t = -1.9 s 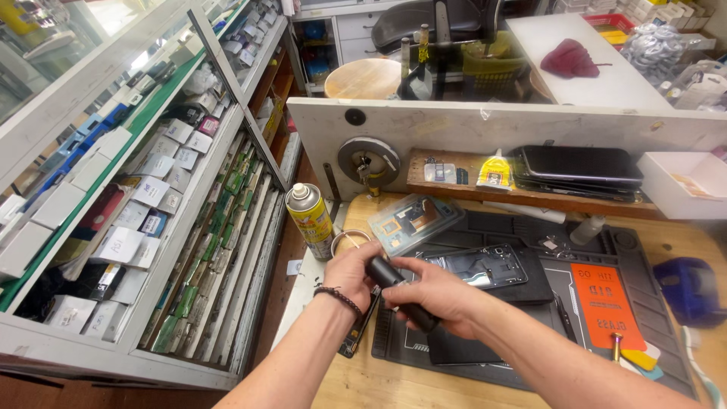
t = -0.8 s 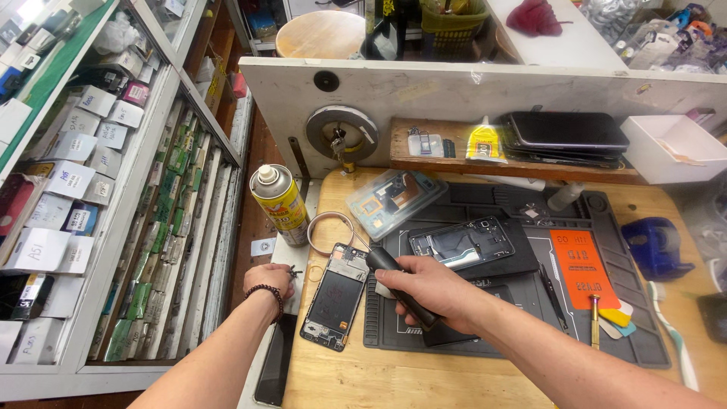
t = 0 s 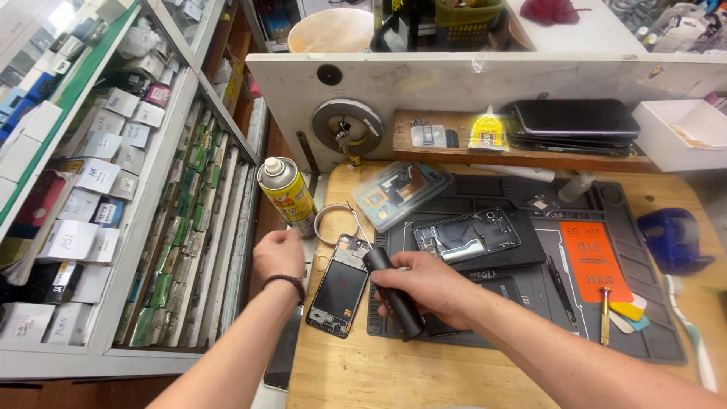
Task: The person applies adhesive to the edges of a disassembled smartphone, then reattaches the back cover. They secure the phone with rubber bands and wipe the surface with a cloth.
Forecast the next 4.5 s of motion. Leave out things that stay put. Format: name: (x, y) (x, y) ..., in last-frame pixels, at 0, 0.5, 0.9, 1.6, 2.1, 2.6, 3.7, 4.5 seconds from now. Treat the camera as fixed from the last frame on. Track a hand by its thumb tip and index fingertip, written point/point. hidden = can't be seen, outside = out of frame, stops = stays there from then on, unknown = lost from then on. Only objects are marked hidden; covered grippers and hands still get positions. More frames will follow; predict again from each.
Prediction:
black cylindrical electric glue-removal tool: (393, 293) (390, 305) (402, 323) (373, 327) (377, 323) (413, 283) (405, 289) (403, 279)
left hand: (294, 233)/(293, 240) (382, 224)/(393, 219) (431, 239)/(432, 242) (389, 240)/(388, 245) (374, 228)/(380, 234) (368, 210)/(370, 213) (355, 212)/(363, 211) (357, 208)/(362, 208)
right hand: (377, 275)/(380, 281) (409, 268)/(406, 281) (450, 235)/(445, 243) (388, 226)/(390, 230) (383, 221)/(386, 211) (388, 230)/(375, 249) (382, 260)/(378, 256) (378, 258)/(384, 238)

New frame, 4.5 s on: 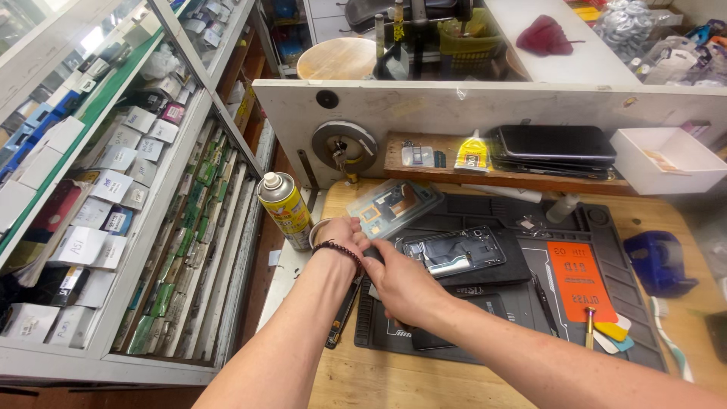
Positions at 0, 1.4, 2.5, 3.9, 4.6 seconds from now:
black cylindrical electric glue-removal tool: (390, 286) (397, 275) (392, 284) (383, 289) (399, 275)
left hand: (352, 220)/(356, 219) (351, 223)/(355, 221) (345, 212)/(352, 213) (343, 209)/(350, 213) (286, 279)/(289, 273)
right hand: (363, 261)/(370, 245) (387, 241)/(377, 265) (366, 252)/(366, 270) (358, 272)/(371, 278) (371, 267)/(379, 251)

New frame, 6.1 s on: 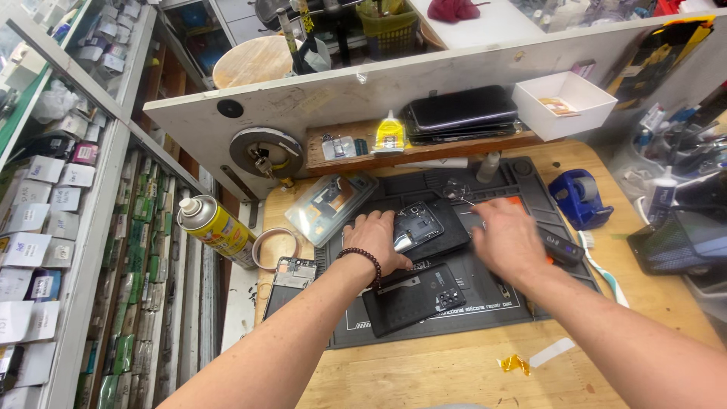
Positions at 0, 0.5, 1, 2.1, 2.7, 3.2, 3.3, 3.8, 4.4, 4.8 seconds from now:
crumpled yellow and silver adhesive tube: hidden hidden hidden hidden hidden hidden hidden (704, 84) (556, 221) (433, 220)
opened smartphone with exposed internals: (407, 229) (407, 229) (407, 229) (427, 222) (417, 225) (394, 230) stops
left hand: (412, 270)/(392, 218) (384, 164)/(392, 199) (352, 127)/(373, 145) (442, 225)/(431, 217) (446, 245)/(424, 220) (622, 174)/(611, 181) (614, 173)/(605, 179) (573, 181)/(567, 186) (532, 193)/(517, 176) (431, 219)/(431, 228)
right hand: (473, 231)/(474, 209) (437, 214)/(440, 209) (417, 209)/(418, 186) (453, 243)/(447, 230) (471, 238)/(469, 217) (688, 97)/(689, 97) (685, 88)/(663, 97) outside/(711, 86) (567, 197)/(556, 187) (445, 205)/(438, 189)

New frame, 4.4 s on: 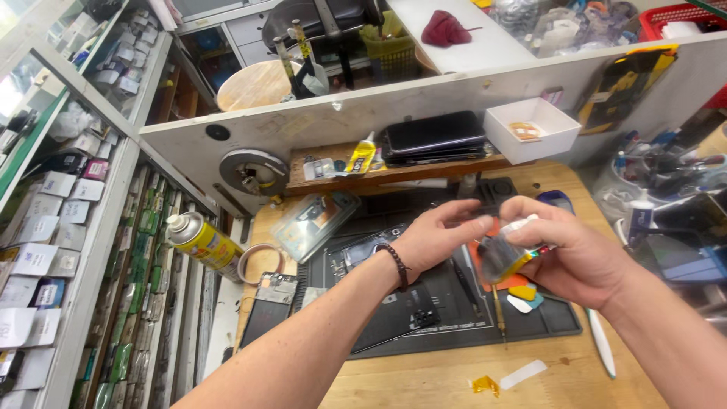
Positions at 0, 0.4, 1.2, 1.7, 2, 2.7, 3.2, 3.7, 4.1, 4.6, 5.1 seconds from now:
crumpled yellow and silver adhesive tube: (508, 251) (391, 246) (378, 240) (369, 251) (372, 250) (377, 248) (392, 240) (397, 263) (393, 253) (408, 257) (443, 260)
small white adhesive cap: hidden hidden (353, 275) (349, 277) (356, 275) (352, 267) (362, 271) (371, 274) (384, 274) (401, 275) (417, 275)
left hand: (486, 223)/(479, 204) (387, 246)/(391, 254) (380, 252)/(388, 244) (372, 227)/(379, 245) (374, 223)/(385, 241) (378, 245)/(376, 245) (367, 238)/(369, 242) (371, 263)/(371, 278) (369, 247)/(368, 272) (380, 250)/(382, 274) (415, 262)/(416, 288)
right hand: (516, 228)/(508, 217) (401, 232)/(400, 215) (372, 233)/(380, 222) (370, 246)/(377, 236) (378, 241)/(382, 234) (378, 251)/(384, 246) (390, 245)/(386, 243) (393, 269)/(392, 270) (389, 257)/(386, 252) (401, 263)/(400, 255) (434, 268)/(434, 263)

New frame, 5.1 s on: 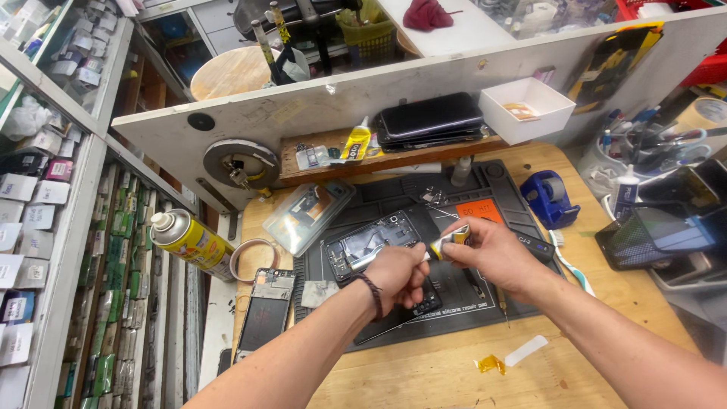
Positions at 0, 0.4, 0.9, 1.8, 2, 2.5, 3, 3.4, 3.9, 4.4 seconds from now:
crumpled yellow and silver adhesive tube: (451, 240) (444, 231) (427, 229) (422, 219) (425, 221) (431, 221) (421, 216) (440, 204) (464, 203) (439, 211)
small white adhesive cap: (426, 257) hidden hidden (400, 236) (404, 236) (414, 238) (402, 235) (383, 228) (361, 221) (306, 251)
left hand: (423, 244)/(424, 270) (413, 245)/(417, 256) (412, 245)/(409, 262) (406, 244)/(394, 235) (411, 236)/(401, 242) (410, 236)/(404, 247) (402, 232)/(398, 260) (416, 235)/(404, 256) (366, 225)/(352, 232) (310, 257)/(294, 263)
right hand: (444, 248)/(443, 244) (442, 234)/(437, 230) (423, 227)/(420, 228) (418, 216)/(419, 220) (423, 218)/(421, 222) (431, 216)/(427, 219) (417, 210)/(415, 215) (439, 197)/(445, 198) (462, 199)/(460, 201) (430, 215)/(433, 209)

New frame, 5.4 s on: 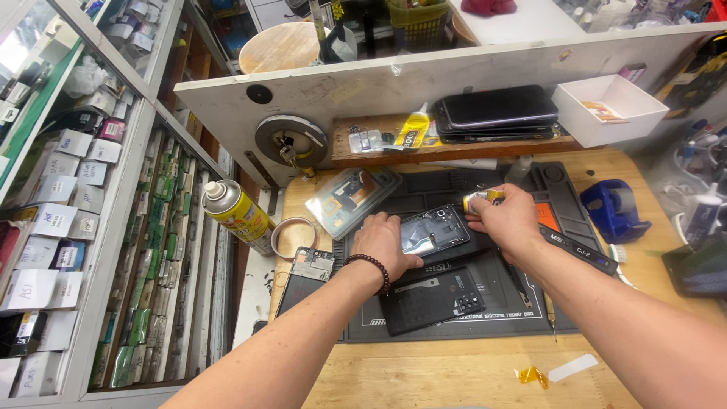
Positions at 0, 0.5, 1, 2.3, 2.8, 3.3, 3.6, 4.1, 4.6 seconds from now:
crumpled yellow and silver adhesive tube: (483, 199) (483, 200) (483, 200) (490, 212) (494, 217) (497, 222) stops
right hand: (472, 199)/(478, 197) (472, 201)/(478, 198) (474, 202)/(479, 199) (481, 211)/(486, 208) (484, 217)/(491, 213) (487, 222)/(493, 220) stops

